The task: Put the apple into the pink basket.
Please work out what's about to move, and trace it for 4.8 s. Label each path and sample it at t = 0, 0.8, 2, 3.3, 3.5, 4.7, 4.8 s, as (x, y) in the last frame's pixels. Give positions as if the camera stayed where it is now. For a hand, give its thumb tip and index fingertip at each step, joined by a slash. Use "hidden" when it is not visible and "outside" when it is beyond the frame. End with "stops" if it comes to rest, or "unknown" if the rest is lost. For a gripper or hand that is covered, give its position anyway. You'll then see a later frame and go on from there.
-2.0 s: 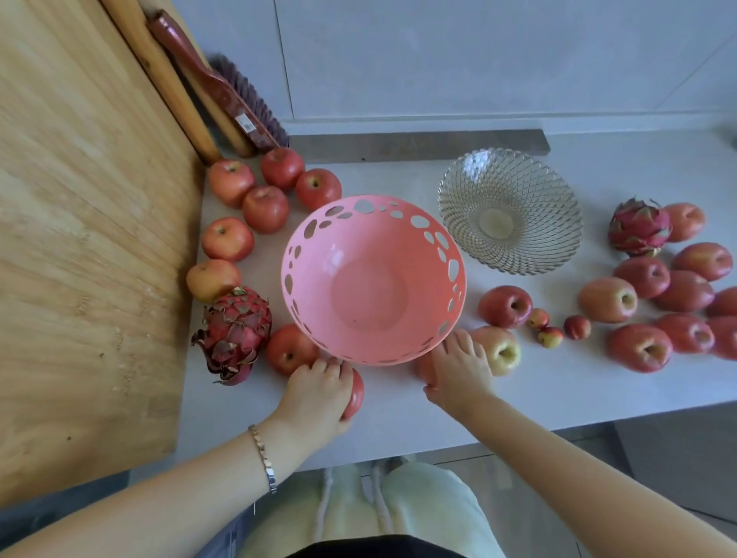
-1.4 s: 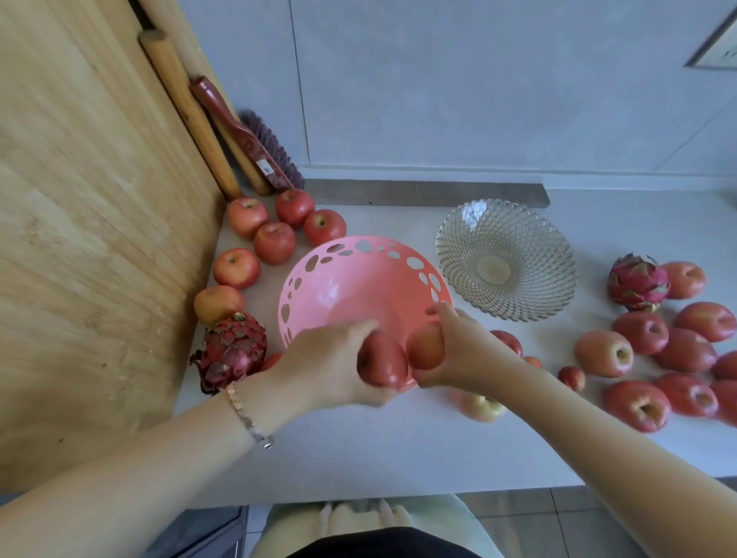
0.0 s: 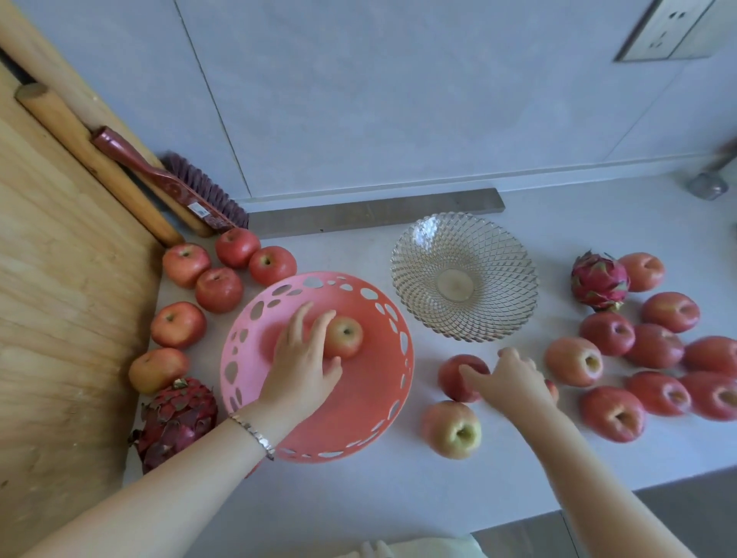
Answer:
dark red apple: (463, 377) (401, 387) (307, 388) (307, 400) stops
yellow-green apple: (451, 429) (451, 429) (346, 379) (353, 379) stops
red apple: (222, 444) (222, 444) (222, 444) (234, 450) (241, 448) (318, 299) (311, 302)
left hand: (331, 361)/(331, 313) (409, 424)/(413, 349) (314, 417)/(307, 359) (232, 449)/(214, 420) (263, 497)/(234, 445) (262, 374)/(238, 324) (267, 376)/(241, 324)
right hand: (466, 369)/(501, 358) (395, 423)/(405, 345) (356, 413)/(338, 349) (342, 380)/(338, 346) (337, 397)/(329, 374) (298, 325)/(312, 285) (292, 328)/(303, 287)

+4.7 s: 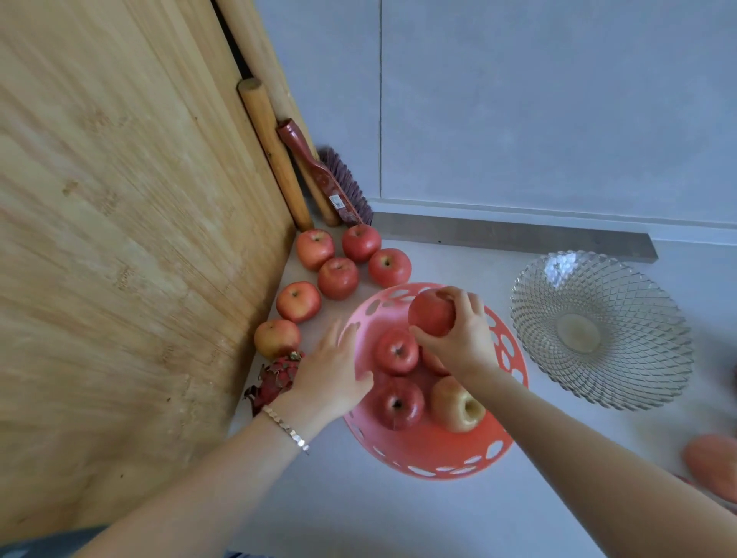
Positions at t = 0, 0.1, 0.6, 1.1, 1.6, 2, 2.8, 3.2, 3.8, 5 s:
red apple: (433, 312) (423, 312) (405, 313) (418, 309) stops
orange-yellow apple: (278, 338) (278, 338) (279, 330) (278, 311) (279, 284) (311, 330) (331, 356) (408, 357) (412, 415) (428, 397)
red-orange apple: (298, 300) (298, 300) (298, 300) (299, 292) (356, 267) (385, 366) (371, 373) (379, 383) (375, 370) (379, 378)
left hand: (370, 370)/(356, 317) (374, 373)/(358, 317) (294, 333)/(269, 315) (302, 317)/(270, 299) (303, 281)/(270, 262) (337, 335)/(313, 311) (358, 369)/(325, 326) (411, 406)/(399, 314) (381, 399)/(386, 342) (390, 415)/(378, 344)
right hand: (412, 333)/(432, 297) (403, 334)/(421, 296) (386, 312)/(398, 276) (295, 313)/(276, 289) (336, 288)/(359, 246) (368, 358)/(369, 346) (376, 338)/(388, 343) (389, 389)/(396, 326) (407, 392)/(392, 410) (440, 377)/(414, 386)

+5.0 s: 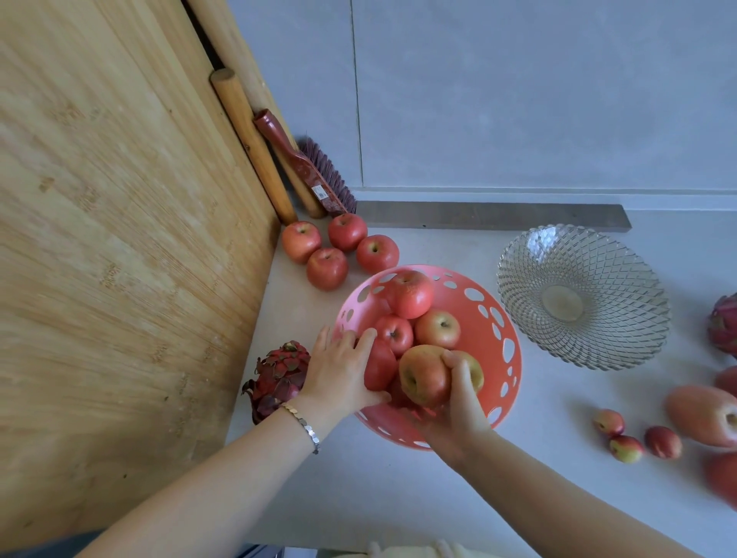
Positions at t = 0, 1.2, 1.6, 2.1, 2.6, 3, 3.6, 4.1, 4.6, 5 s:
orange-yellow apple: (426, 375) (366, 313) stops
dull red apple: (327, 268) (327, 268) (327, 268) (327, 268) (332, 267) (333, 270) (379, 296) (394, 377) (414, 415) (414, 414)
red apple: (378, 254) (378, 254) (378, 254) (378, 254) (375, 250) (379, 250) (452, 353) (444, 413) (470, 406) (465, 400)
left hand: (390, 397)/(372, 329) (360, 393)/(359, 329) (385, 381)/(366, 330) (395, 362)/(368, 323) (337, 280)/(336, 247) (337, 280)/(339, 247) (401, 322)/(385, 261) (407, 418)/(404, 342) (429, 445)/(440, 379) (425, 453)/(423, 388)
right hand: (436, 353)/(411, 366) (363, 327)/(359, 281) (400, 389)/(400, 358) (407, 373)/(403, 346) (375, 258)/(385, 239) (367, 264)/(386, 237) (440, 385)/(442, 320) (462, 443)/(415, 376) (496, 431)/(437, 378) (460, 437)/(439, 371)

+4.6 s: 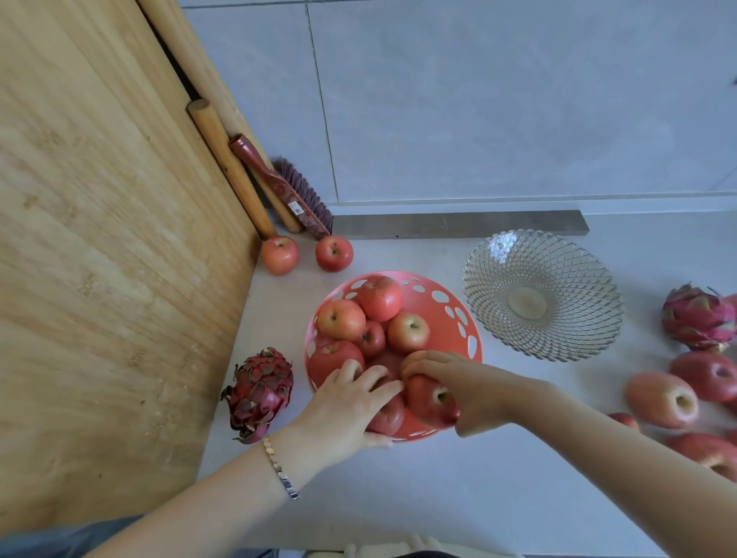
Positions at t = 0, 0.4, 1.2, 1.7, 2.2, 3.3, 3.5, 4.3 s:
red-orange apple: (279, 254) (279, 254) (279, 254) (285, 250) (305, 248) (409, 305) (424, 299) (438, 304)
deep red apple: (334, 253) (334, 253) (334, 253) (326, 248) (350, 230) (439, 329) (449, 335) (452, 334)
left hand: (394, 436)/(404, 374) (390, 444)/(389, 383) (326, 300)/(325, 292) (298, 262)/(282, 231) (320, 258)/(301, 231) (427, 333)/(413, 271) (436, 322)/(432, 269) (426, 324)/(456, 285)
right hand: (456, 420)/(402, 373) (423, 426)/(404, 367) (394, 308)/(388, 298) (330, 263)/(327, 233) (343, 252)/(356, 213) (423, 343)/(425, 316) (435, 353)/(435, 300) (427, 353)/(456, 305)

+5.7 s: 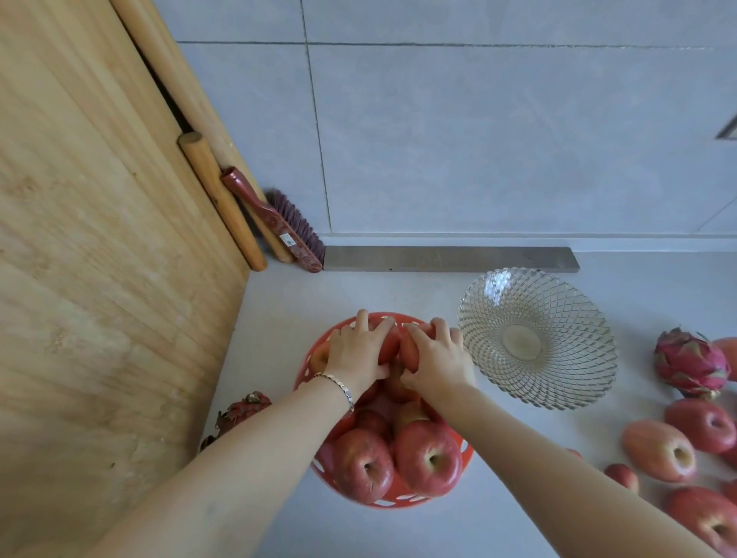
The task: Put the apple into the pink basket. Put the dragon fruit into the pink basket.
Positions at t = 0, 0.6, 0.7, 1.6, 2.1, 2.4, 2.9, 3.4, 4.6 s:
red-orange apple: (401, 342) (416, 342) (425, 345) stops
dark red dragon fruit: (240, 415) (240, 415) (240, 415) (268, 394) (382, 386) (388, 355) (382, 394) (376, 382) (376, 382)
left hand: (387, 365)/(390, 317) (323, 359)/(301, 317) (299, 387)/(247, 356) (278, 355)/(275, 378) (369, 327)/(401, 381) (344, 347)/(354, 388) (316, 412)/(317, 392) (361, 385)/(369, 373) (575, 472)/(568, 455)
right hand: (405, 368)/(405, 319) (393, 363)/(384, 328) (382, 380)/(376, 362) (402, 425)/(384, 357) (371, 439)/(365, 345) (386, 385)/(376, 318) (360, 413)/(373, 384) (423, 376)/(420, 355) (619, 492)/(624, 459)

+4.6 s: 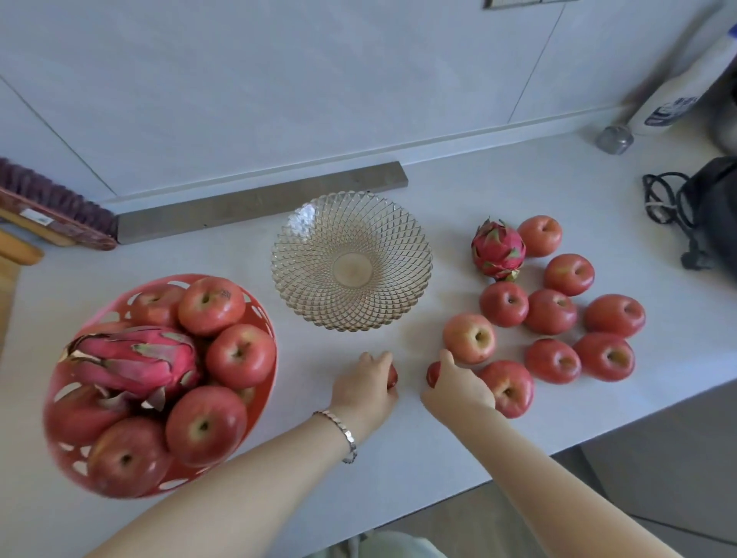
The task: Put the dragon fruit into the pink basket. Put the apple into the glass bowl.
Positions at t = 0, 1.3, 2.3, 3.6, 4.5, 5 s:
pink perforated basket: (161, 385) (161, 385) (161, 385) (161, 385) (146, 303) (142, 248)
small orange-red fruit: (388, 375) (57, 425) (50, 433) (100, 416) (148, 315) (148, 315)
small yellow-red fruit: hidden hidden (190, 343) hidden (181, 260) (181, 260)
small dark red fruit: (436, 374) (181, 368) (183, 374) (171, 379) (180, 289) (180, 289)
left hand: (392, 383)/(388, 368) (100, 425)/(90, 399) (87, 436)/(67, 402) (117, 409)/(100, 388) (59, 317)/(120, 337) (98, 271)/(82, 279)
right hand: (435, 387)/(444, 355) (173, 384)/(178, 344) (193, 341)/(180, 316) (175, 377)/(154, 371) (217, 278)/(218, 301) (210, 263)/(219, 281)

